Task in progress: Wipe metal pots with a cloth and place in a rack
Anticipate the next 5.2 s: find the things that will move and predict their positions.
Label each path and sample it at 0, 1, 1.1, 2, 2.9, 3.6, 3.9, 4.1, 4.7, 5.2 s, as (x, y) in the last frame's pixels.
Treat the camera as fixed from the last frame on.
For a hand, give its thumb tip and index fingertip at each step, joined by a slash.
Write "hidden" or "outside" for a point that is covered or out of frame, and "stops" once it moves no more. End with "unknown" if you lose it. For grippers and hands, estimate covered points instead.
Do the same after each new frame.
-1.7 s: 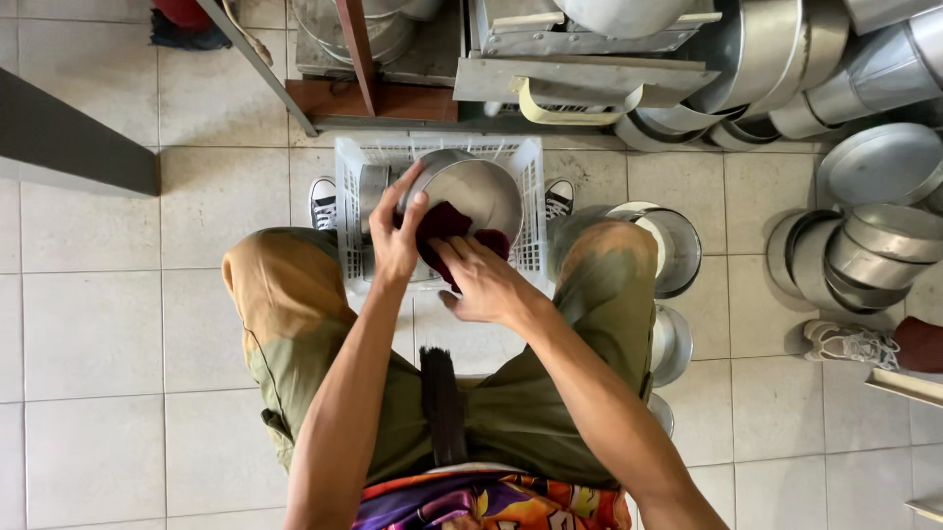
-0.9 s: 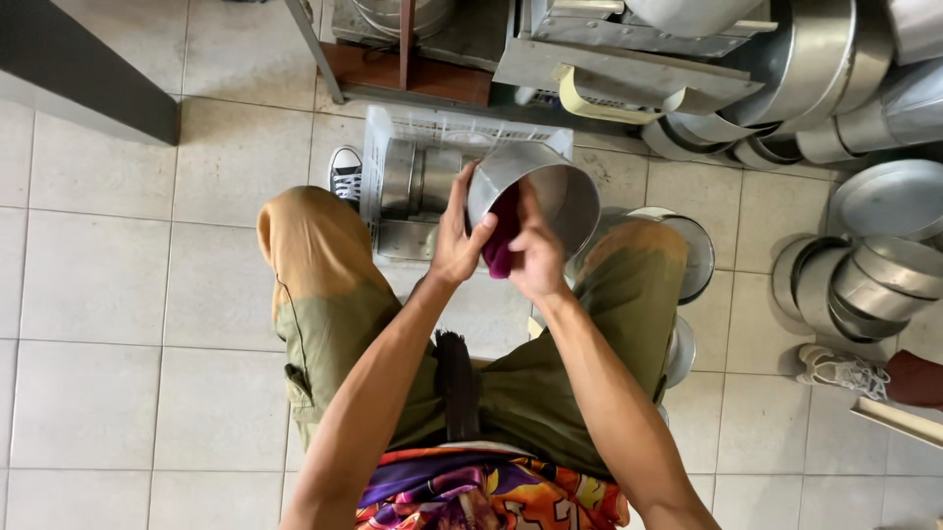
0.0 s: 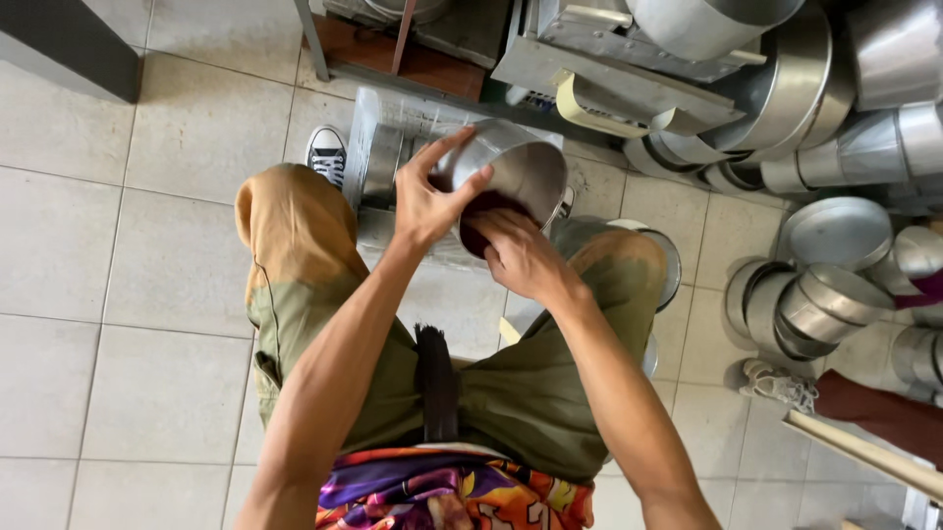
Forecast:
maroon cloth: (489, 218) (507, 206) (527, 198) (491, 229) (517, 191) (510, 208) (487, 209) (517, 171) (490, 186) (481, 218)
round aluminium pot: (504, 184) (497, 182) (502, 177) (497, 199) (500, 182) (499, 235) (494, 261) (496, 205) (518, 201) (498, 212)
left hand: (491, 175)/(472, 131) (480, 186)/(464, 140) (491, 194)/(477, 141) (495, 180)/(481, 142) (493, 200)/(456, 153) (503, 213)/(495, 180) (469, 197)/(450, 210) (459, 173)/(462, 148) (479, 177)/(479, 147) (476, 191)/(467, 160)
right hand: (489, 246)/(465, 229) (483, 244)/(478, 216) (494, 230)/(489, 194) (467, 264)/(450, 240) (497, 239)/(475, 217) (506, 235)/(505, 238) (502, 243)/(499, 239) (525, 244)/(499, 190) (492, 153)/(501, 143) (485, 249)/(473, 238)

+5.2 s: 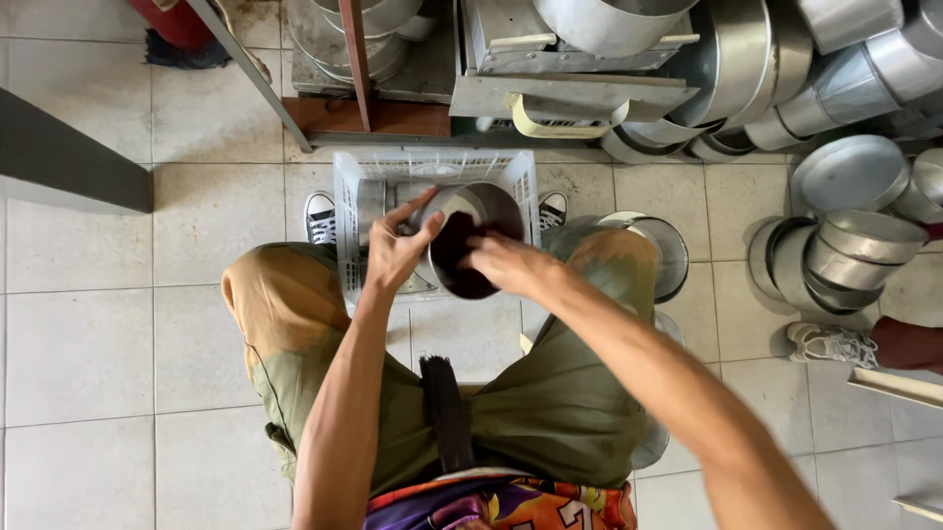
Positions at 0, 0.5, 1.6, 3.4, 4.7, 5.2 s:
maroon cloth: (463, 244) (473, 219) (476, 260) (480, 184) hidden (630, 480)
round aluminium pot: (471, 237) (469, 254) (492, 234) (451, 230) (411, 202) (411, 202)
round aluminium pot: (653, 439) (653, 439) (653, 439) (653, 439) (653, 439) (634, 425)
left hand: (446, 223)/(433, 196) (445, 218)/(442, 204) (401, 195)/(397, 185) (462, 163)/(466, 180) (672, 329)/(661, 322) (663, 326)/(654, 322)
right hand: (473, 273)/(459, 265) (460, 250)/(444, 240) (491, 229)/(490, 227) (505, 150)/(505, 152) (609, 356)/(623, 341) (595, 434)/(608, 436)

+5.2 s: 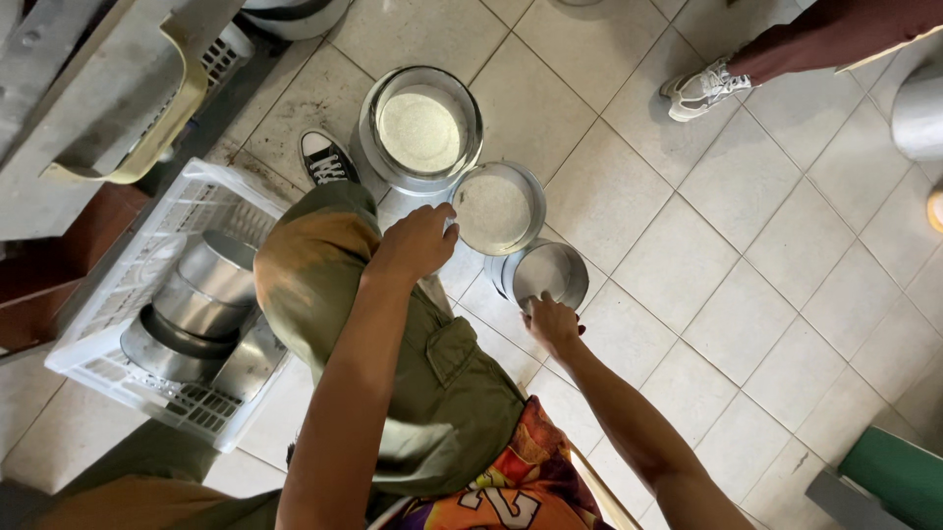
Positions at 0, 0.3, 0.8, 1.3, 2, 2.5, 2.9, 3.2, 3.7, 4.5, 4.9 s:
maroon cloth: (575, 328) (562, 334) (398, 286) (140, 399) (15, 506) outside (19, 480) outside (35, 495) (34, 436) (30, 445)
round aluminium pot: (548, 277) (584, 269) (305, 159) (43, 464) (169, 342) (116, 368) (77, 419) (132, 410) (107, 406) (135, 419) (118, 445)
left hand: (452, 229)/(451, 221) (453, 217)/(459, 211) (21, 367)/(81, 311) outside/(16, 485) (88, 392)/(131, 378) (56, 450)/(101, 413) (16, 477)/(82, 429) (18, 454)/(83, 409) (25, 465)/(100, 429) (60, 454)/(129, 398) (25, 477)/(88, 399)
right hand: (521, 321)/(534, 308) (559, 311)/(570, 313) (393, 188)/(392, 180) (110, 377)/(82, 365) (62, 527)/outside outside outside (25, 487)/outside outside (46, 481)/(8, 441) (90, 500)/(23, 482)

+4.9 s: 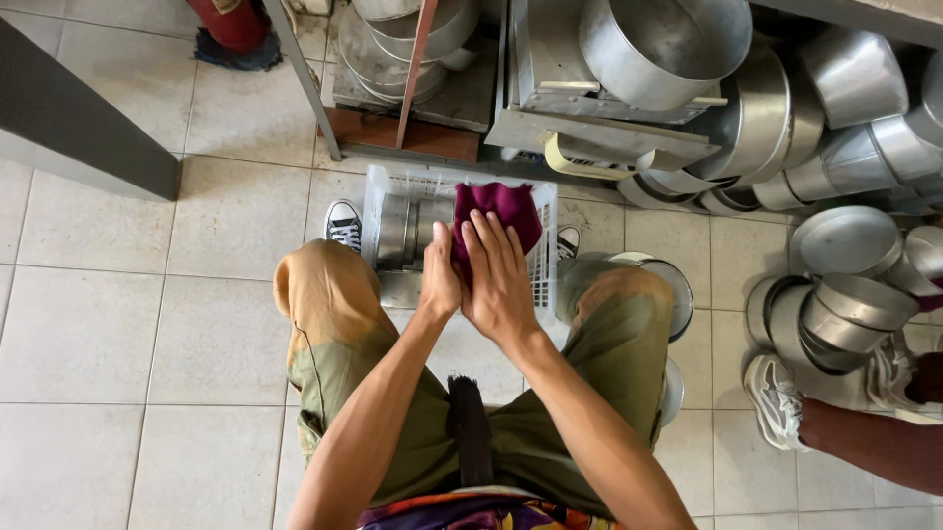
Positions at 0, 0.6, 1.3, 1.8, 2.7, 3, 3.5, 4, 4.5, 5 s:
maroon cloth: (497, 218) (494, 233) (512, 230) (564, 268) (517, 241) (519, 249) (503, 269) (555, 273) (502, 271) (509, 256)
round aluminium pot: (479, 258) (481, 260) (489, 264) (502, 269) (481, 268) (473, 261) (469, 272) (506, 278) (478, 274) (477, 274)
left hand: (445, 219)/(490, 224) (436, 218)/(483, 206) (461, 238)/(478, 255) (471, 234)/(456, 262) (455, 225)/(453, 266) (440, 217)/(430, 258) (447, 224)/(434, 264) (486, 255)/(482, 259) (456, 228)/(445, 269) (457, 226)/(449, 272)
right hand: (452, 264)/(463, 224) (463, 279)/(459, 240) (473, 239)/(491, 208) (554, 223)/(542, 226) (476, 257)/(494, 221) (513, 221)/(513, 203) (492, 256)/(500, 216) (533, 244)/(531, 240) (494, 252)/(511, 215) (480, 269)/(491, 223)

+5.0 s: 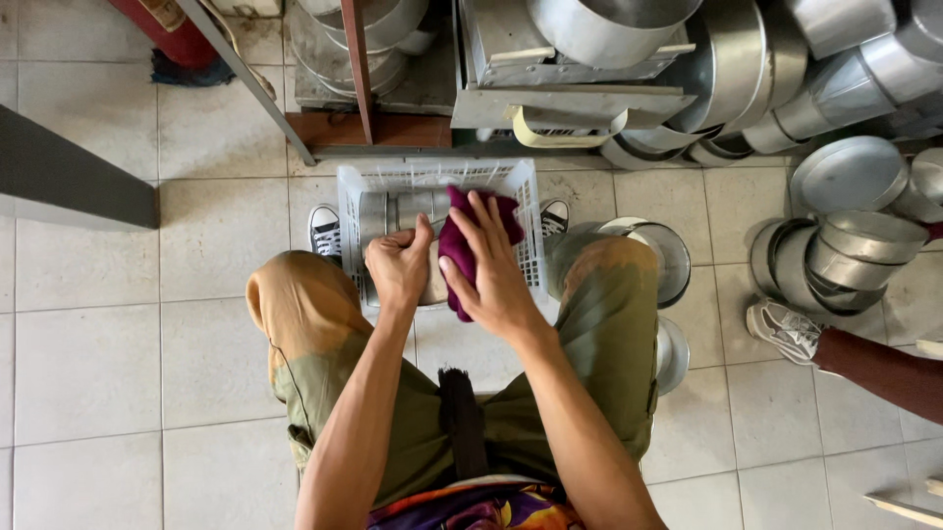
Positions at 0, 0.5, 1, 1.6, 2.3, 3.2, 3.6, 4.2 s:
maroon cloth: (474, 240) (544, 258) (490, 236) (487, 241) (530, 257) (486, 251) (538, 237) (552, 249)
round aluminium pot: (451, 262) (465, 252) (460, 260) (452, 253) (472, 262) (456, 260) (479, 278) (481, 240)
left hand: (424, 215)/(421, 264) (395, 204)/(406, 242) (432, 211)/(426, 253) (412, 213)/(417, 258) (433, 221)/(446, 219) (422, 220)/(428, 265) (412, 233)/(414, 279) (423, 221)/(415, 185)
right hand: (446, 258)/(450, 208) (516, 203)/(516, 199) (468, 234)/(471, 200) (457, 251)/(478, 198) (504, 229)/(510, 228) (444, 267)/(461, 217) (533, 205)/(520, 205) (533, 202)/(529, 198)

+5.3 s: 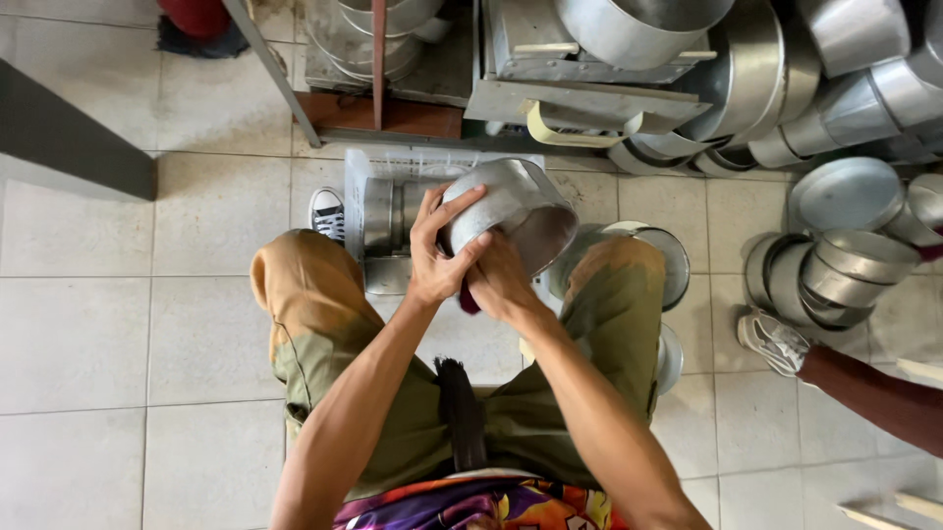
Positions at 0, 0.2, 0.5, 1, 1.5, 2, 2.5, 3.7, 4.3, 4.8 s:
maroon cloth: (470, 297) (454, 290) (506, 240) (497, 240) (488, 237) (493, 231) (506, 223) (506, 223) (474, 255) (483, 266)
round aluminium pot: (508, 218) (506, 215) (506, 213) (493, 211) (513, 197) (496, 203) (494, 214) (493, 207) (486, 215) (497, 204)
left hand: (489, 235)/(479, 185) (479, 229)/(476, 182) (489, 230)/(482, 185) (468, 219)/(464, 176) (494, 233)/(444, 168) (479, 228)/(452, 172) (476, 228)/(459, 175) (476, 231)/(441, 186) (469, 220)/(439, 184) (492, 233)/(442, 181)
right hand: (450, 244)/(452, 230) (451, 225)/(455, 206) (467, 243)/(474, 232) (477, 284)/(483, 248) (478, 258)/(472, 229) (465, 289)/(468, 244) (490, 276)/(484, 246) (492, 273)/(486, 239) (477, 290)/(464, 257) (458, 273)/(467, 246)

